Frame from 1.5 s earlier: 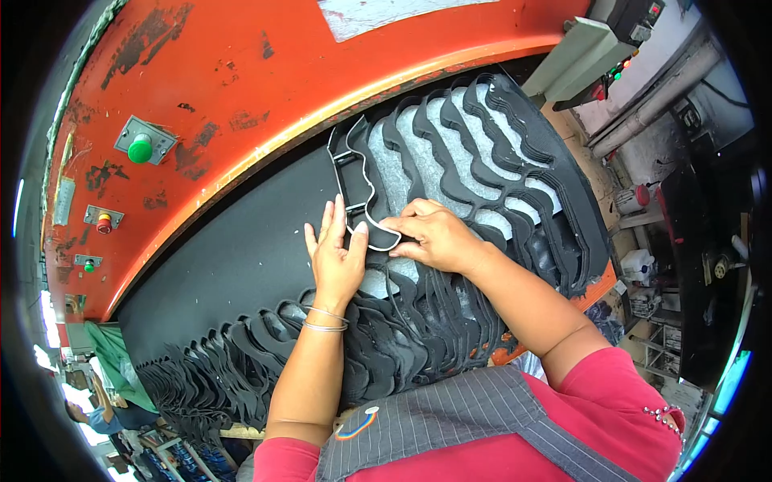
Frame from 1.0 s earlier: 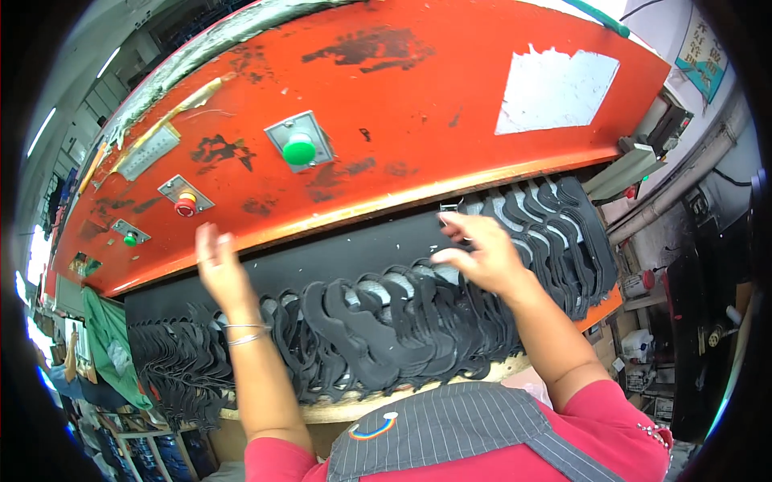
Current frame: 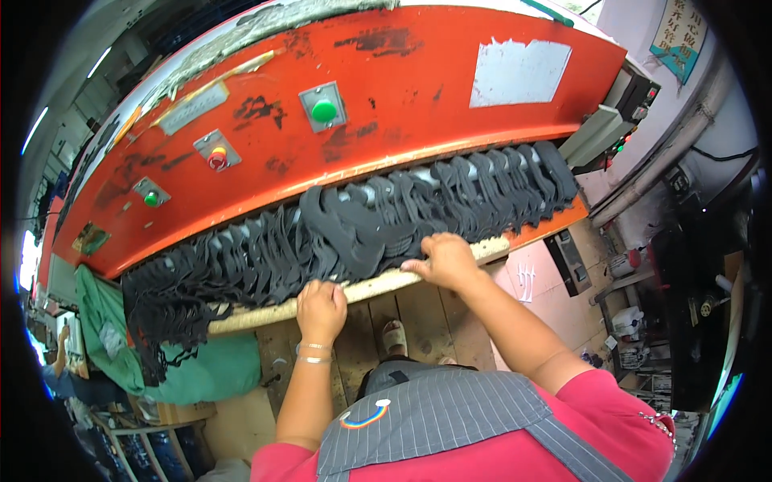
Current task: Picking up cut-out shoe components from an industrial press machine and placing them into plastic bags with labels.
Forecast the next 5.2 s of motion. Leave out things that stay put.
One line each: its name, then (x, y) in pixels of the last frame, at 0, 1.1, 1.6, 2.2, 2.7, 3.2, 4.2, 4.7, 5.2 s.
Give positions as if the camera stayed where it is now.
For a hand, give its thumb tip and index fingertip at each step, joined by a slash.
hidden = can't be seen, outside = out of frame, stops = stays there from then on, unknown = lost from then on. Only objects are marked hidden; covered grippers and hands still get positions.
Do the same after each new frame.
curved metal cutting die: hidden (452, 209) (458, 213) (504, 298) (515, 293) (533, 284) (446, 207) (429, 209) (425, 215)
layered black sheet with cut-outs: (344, 231) (390, 258) stops
sliding press board with worn edge: (374, 287) (412, 399) stops
stack of black cut shoe pieces: hidden hidden (454, 215) (504, 291) (554, 281) (572, 274) (349, 310) (369, 323) hidden
left hand: (338, 289)/(335, 294) (294, 314)/(290, 299) (290, 319)/(286, 303) (460, 291)/(463, 281) (487, 308)/(495, 313) (519, 323)/(502, 300) (364, 314)/(334, 308) (343, 306)/(290, 293) (411, 266)/(405, 230)
right hand: (406, 269)/(430, 254) (450, 249)/(459, 243) (468, 233)/(478, 233) (529, 344)/(528, 343) (503, 366)/(519, 318) (522, 353)/(520, 313) (447, 257)/(444, 222) (449, 271)/(445, 231) (440, 268)/(436, 243)

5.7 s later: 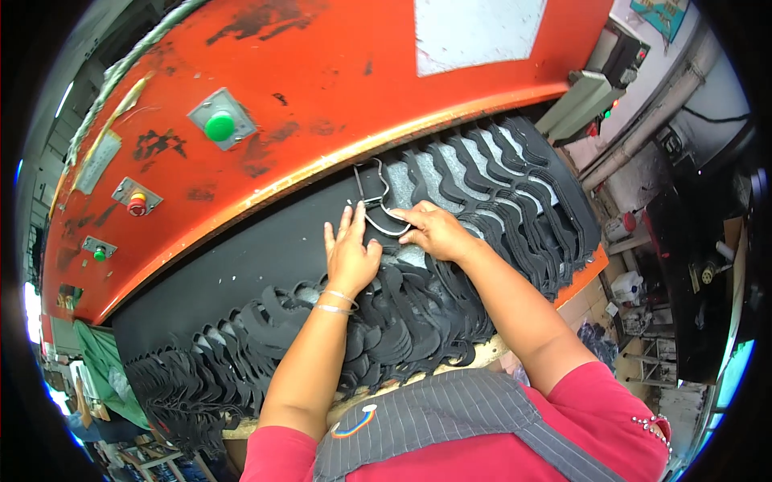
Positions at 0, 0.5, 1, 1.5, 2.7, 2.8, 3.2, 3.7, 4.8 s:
curved metal cutting die: (376, 199) hidden hidden hidden (442, 261) (447, 277) (528, 288) (427, 377) (368, 232)
layered black sheet with cut-outs: (356, 265) (283, 264) (283, 264) (307, 269) (366, 306) stops
sliding press board with worn edge: (404, 380) (234, 343) (234, 343) (339, 350) (402, 421) stops
stack of black cut shoe pieces: hidden hidden hidden hidden (429, 265) (434, 280) (510, 289) (403, 362) (342, 370)
left hand: (374, 242)/(360, 203) (122, 264)/(104, 264) (301, 335)/(301, 329) (322, 348)/(321, 345) (387, 298)/(358, 261) (396, 260)/(365, 225) (510, 350)/(507, 341) (458, 406)/(442, 368) (228, 370)/(218, 361)
right hand: (403, 241)/(391, 213) (235, 156)/(252, 125) (374, 306)/(392, 282) (380, 321)/(402, 304) (501, 291)/(491, 261) (485, 303)/(474, 278) (563, 347)/(548, 309) (472, 428)/(454, 390) (379, 272)/(387, 240)

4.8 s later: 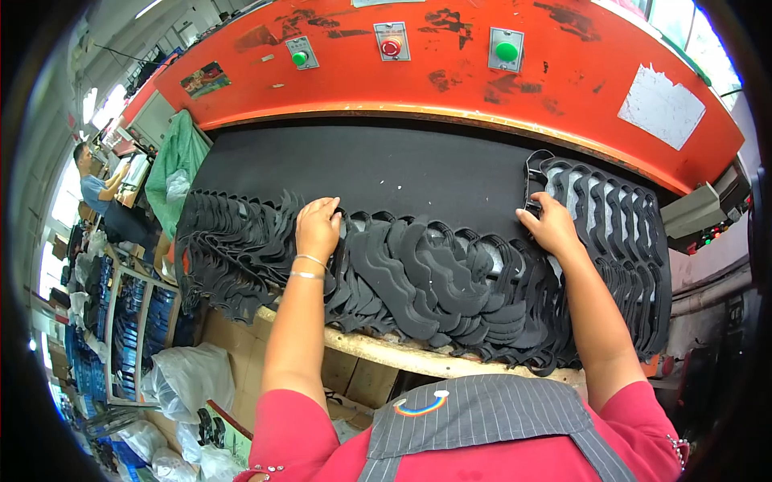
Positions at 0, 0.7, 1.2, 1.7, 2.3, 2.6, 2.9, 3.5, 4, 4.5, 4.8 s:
curved metal cutting die: (537, 183) (532, 195) (546, 187) (540, 190) (537, 195) (542, 219) (542, 219) hidden hidden (532, 268) (543, 288)
layered black sheet with cut-outs: (410, 217) (410, 217) (410, 217) (410, 217) (476, 245) (440, 234) (440, 234) (440, 234) (440, 249) (440, 286) (448, 314)
sliding press board with worn edge: (410, 359) (410, 359) (410, 359) (410, 359) (442, 363) (427, 352) (427, 352) (427, 352) (425, 375) (407, 453) (412, 464)
left hand: (339, 213)/(336, 201) (330, 208)/(333, 199) (390, 207)/(390, 191) (501, 229)/(511, 197) (499, 228)/(511, 201) (359, 136)/(349, 116) (208, 120)/(185, 123) (378, 338)/(375, 332) (382, 361)/(375, 357) (461, 376)/(471, 353) (456, 357)/(476, 339)
right hand: (523, 218)/(538, 203) (526, 227)/(533, 230) (536, 220)/(540, 223) (524, 249)/(533, 219) (525, 250)/(531, 220) (574, 235)/(587, 209) (537, 164)/(568, 150) (478, 354)/(504, 346) (473, 369)/(496, 364) (502, 311)/(519, 301) (532, 324)/(541, 321)

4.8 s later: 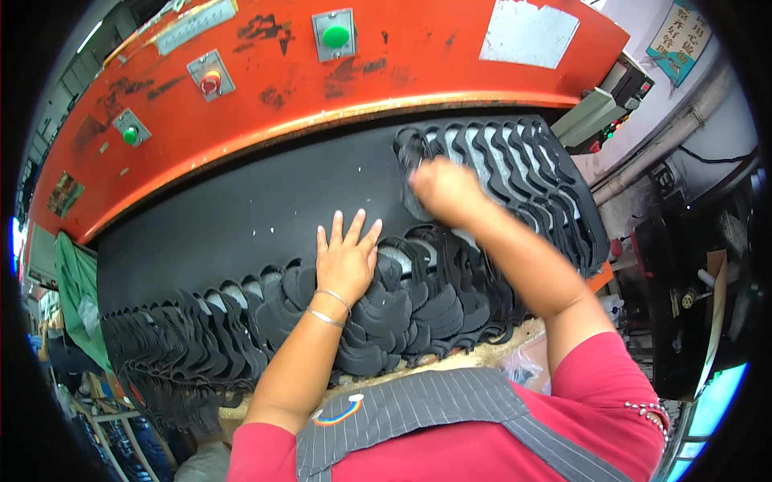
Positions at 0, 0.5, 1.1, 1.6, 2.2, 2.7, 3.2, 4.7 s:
curved metal cutting die: (414, 163) (374, 246) (381, 241) (377, 176) (381, 177) (379, 187) (400, 248) (412, 288)
layered black sheet with cut-outs: (344, 235) (344, 235) (344, 235) (344, 235) (344, 235) (343, 246) (320, 327) (349, 360)
sliding press board with worn edge: (392, 376) (392, 376) (392, 376) (392, 376) (392, 376) (388, 373) (366, 419) (403, 458)
stack of black cut shoe pieces: (414, 163) (384, 244) (265, 276) (297, 320) hidden hidden hidden hidden
left hand: (372, 250)/(378, 222) (363, 248)/(383, 231) (279, 293)/(244, 276) (256, 268)/(239, 244) (367, 214)/(354, 190) (380, 213)/(359, 186) (84, 240)/(97, 249) (386, 428)/(381, 409)
right hand: (415, 182)/(426, 184) (415, 334)/(410, 279) (405, 317)/(405, 279) (381, 213)/(387, 185) (396, 240)/(388, 215) (405, 237)/(395, 206) (363, 136)/(397, 109) (385, 308)/(407, 283)

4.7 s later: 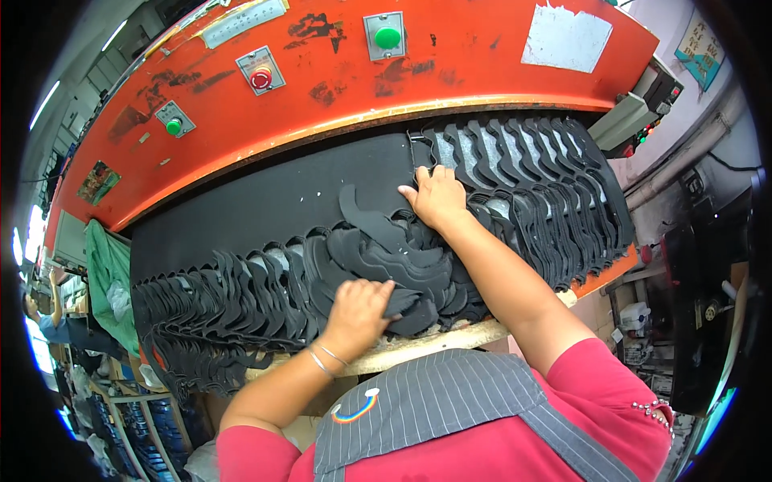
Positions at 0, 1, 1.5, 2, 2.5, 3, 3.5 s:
curved metal cutting die: (422, 157) (523, 197) (528, 211) (533, 212) (566, 219) stops
layered black sheet with cut-outs: (368, 229) (421, 231) stops
sliding press board with worn edge: (404, 351) (442, 368) stops
black scrap strip: hidden hidden (393, 167) (478, 247) (442, 245) (376, 226) (441, 264)
thin black scrap strip: hidden hidden hidden hidden hidden (445, 196) (401, 194)
left hand: (393, 322)/(390, 284) (397, 228)/(391, 218) (411, 164)/(395, 153) (463, 239)/(458, 241) (424, 251)/(429, 239) (373, 229)/(380, 233) (438, 296)/(444, 299)
right hand: (405, 193)/(424, 177) (528, 236)/(532, 203) (479, 254)/(490, 230) (478, 249)/(491, 224) (463, 256)/(476, 214) (447, 198)/(447, 203) (437, 200)/(436, 199)

